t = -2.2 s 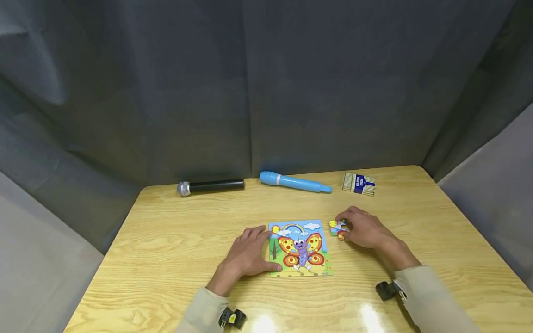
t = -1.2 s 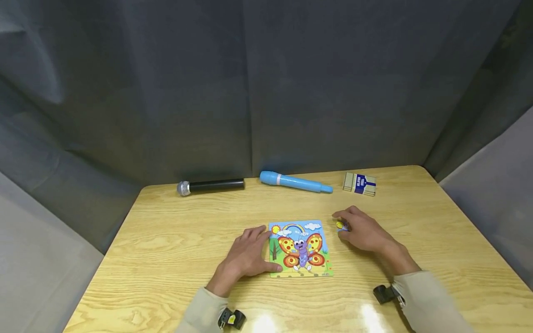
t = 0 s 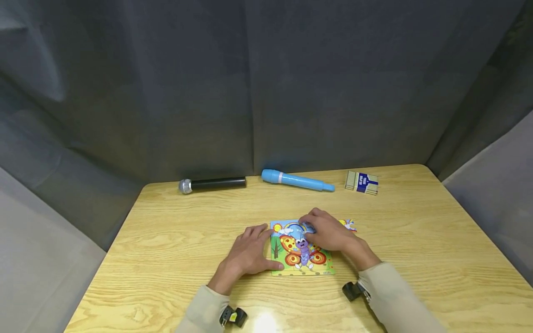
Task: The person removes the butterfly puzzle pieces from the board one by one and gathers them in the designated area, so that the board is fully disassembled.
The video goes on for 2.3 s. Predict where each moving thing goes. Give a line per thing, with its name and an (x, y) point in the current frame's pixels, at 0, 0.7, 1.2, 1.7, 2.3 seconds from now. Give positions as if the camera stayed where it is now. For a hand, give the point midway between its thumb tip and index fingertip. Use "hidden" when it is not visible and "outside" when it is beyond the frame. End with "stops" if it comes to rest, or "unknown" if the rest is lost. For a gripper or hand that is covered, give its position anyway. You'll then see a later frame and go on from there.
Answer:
right hand: (308, 227) (296, 231) (295, 231) (302, 226) (306, 227)

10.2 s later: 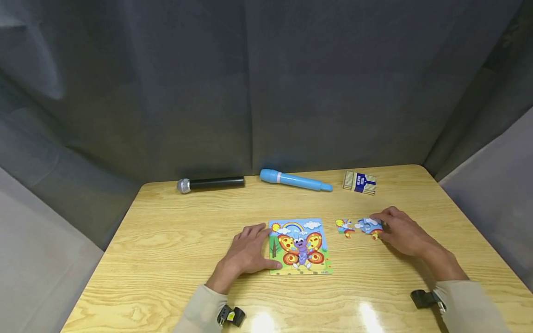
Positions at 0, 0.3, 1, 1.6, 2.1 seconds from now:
cloud puzzle piece: (374, 227) (384, 226) (390, 226) stops
right hand: (378, 224) (389, 222) (395, 221) (384, 220) unknown

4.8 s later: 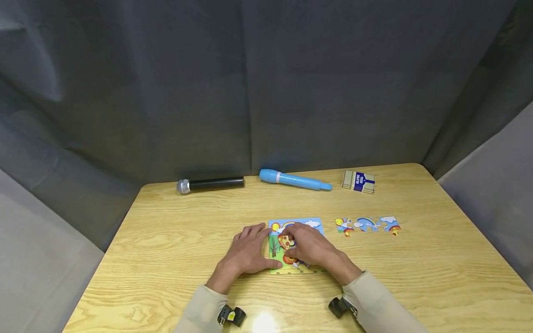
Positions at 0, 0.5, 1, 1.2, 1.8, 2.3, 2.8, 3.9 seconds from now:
tree and wing puzzle piece: (282, 242) (288, 241) (309, 238) (318, 237) (340, 241) (350, 243) (352, 245) hidden
right hand: (291, 242) (298, 238) (317, 237) (323, 237) (346, 239) (356, 241) (358, 242) unknown

